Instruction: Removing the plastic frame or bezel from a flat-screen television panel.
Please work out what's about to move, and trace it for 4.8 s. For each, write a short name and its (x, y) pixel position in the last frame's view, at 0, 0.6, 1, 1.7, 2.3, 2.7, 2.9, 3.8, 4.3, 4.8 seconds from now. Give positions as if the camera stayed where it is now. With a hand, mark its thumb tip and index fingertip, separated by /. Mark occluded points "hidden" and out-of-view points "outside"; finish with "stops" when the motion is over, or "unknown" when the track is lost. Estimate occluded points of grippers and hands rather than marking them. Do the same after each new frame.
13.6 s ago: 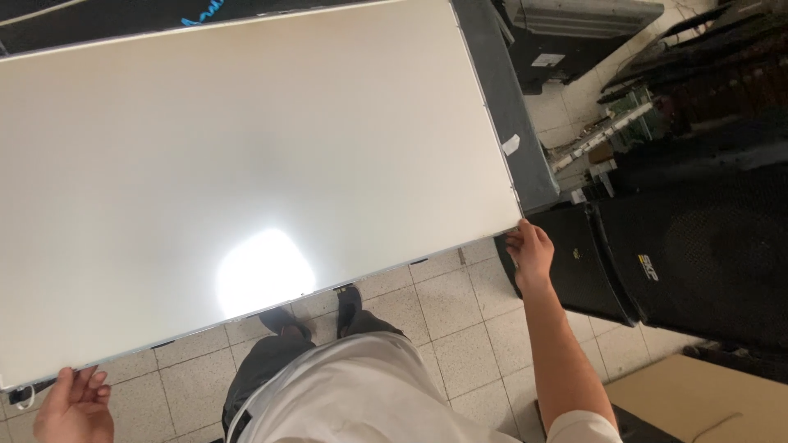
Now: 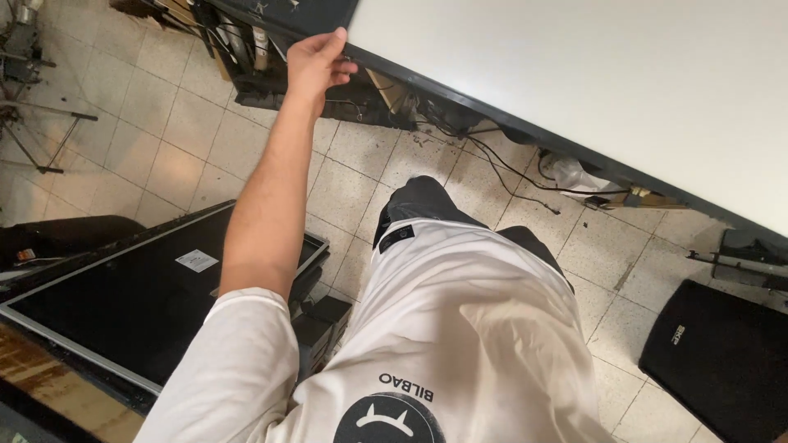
white flat-screen TV panel with dark bezel: (616, 68) (615, 76) (608, 83) (569, 97) (574, 115) (566, 117) (567, 115) (558, 116) (548, 113) (548, 116)
left hand: (345, 32)/(343, 35) (339, 36)/(341, 42) (349, 41)/(345, 47) (406, 73)/(409, 84) (430, 80)/(432, 93) (430, 79)/(432, 92) (430, 79)/(434, 90) (486, 127)/(481, 113) (522, 134)/(529, 122) (527, 131)/(529, 120)

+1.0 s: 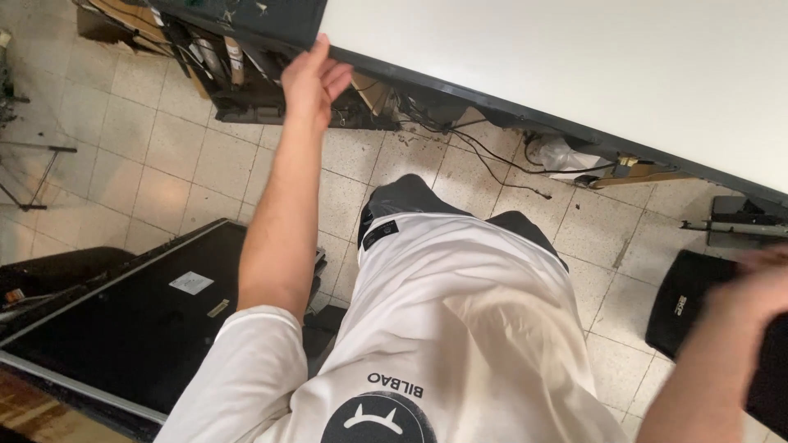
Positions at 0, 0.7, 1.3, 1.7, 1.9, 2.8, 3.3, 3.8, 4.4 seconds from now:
white flat-screen TV panel with dark bezel: (591, 55) (554, 72) (561, 91) (553, 93) (554, 91) (545, 92) (535, 91) (535, 94) (528, 81)
left hand: (327, 39)/(323, 48) (388, 66)/(392, 77) (412, 71)/(415, 84) (412, 69)/(416, 83) (412, 68)/(417, 81) (474, 112)/(467, 98) (511, 116)/(517, 102) (515, 112)/(516, 100) (516, 109)/(521, 95)
right hand: (773, 237)/(743, 236) (500, 102)/(492, 120) (517, 113)/(505, 128) (519, 109)/(501, 124) (520, 107)/(498, 125) (551, 115)/(527, 135) (555, 115)/(527, 135) (559, 115)/(524, 130) (545, 110)/(525, 129)

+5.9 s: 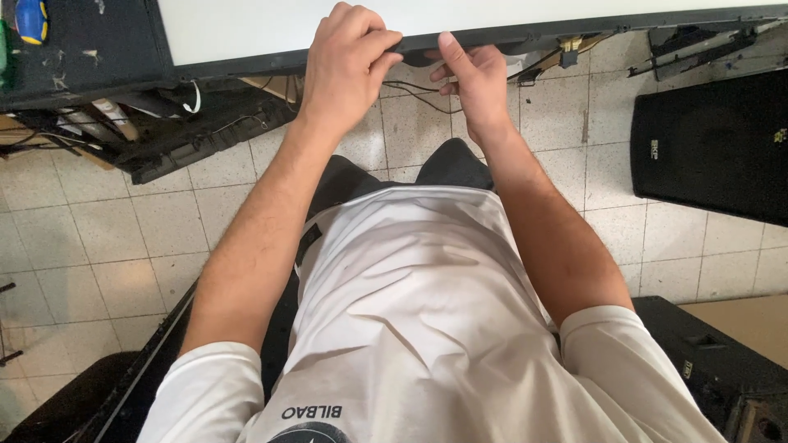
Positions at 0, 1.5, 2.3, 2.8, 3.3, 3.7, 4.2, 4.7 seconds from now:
white flat-screen TV panel with dark bezel: (431, 16) outside outside outside outside outside outside outside
left hand: (402, 55)/(398, 38) (341, 36)/(348, 66) (328, 47)/(324, 64) (311, 53)/(312, 72) (303, 59)/(302, 79) stops
right hand: (442, 37)/(426, 58) (621, 14)/(588, 41) (725, 14)/(677, 31) (772, 5)/(731, 41) (751, 11)/(720, 46) outside/(769, 24) outside outside

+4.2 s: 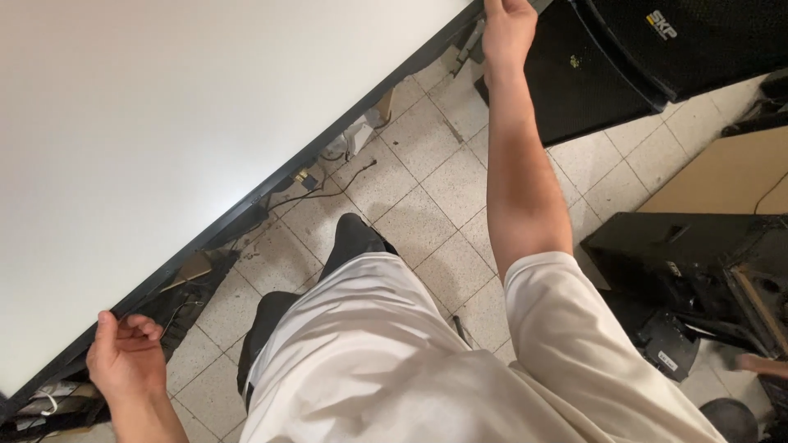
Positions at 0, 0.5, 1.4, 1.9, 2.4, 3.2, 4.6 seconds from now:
white flat-screen TV panel with dark bezel: (166, 129) (161, 147) (150, 142) (147, 150) (131, 154) (119, 185) (128, 191)
left hand: (107, 312)/(122, 322) (111, 314)/(124, 324) (110, 312)/(123, 324) (112, 309)/(124, 321) (110, 308)/(127, 312) (111, 307)/(123, 316) (114, 308)/(135, 311)
right hand: outside (483, 7)/(478, 16) (495, 3)/outside (409, 62)/(432, 58) (363, 95)/(380, 99) (314, 142)/(338, 140) (325, 132)/(334, 139)

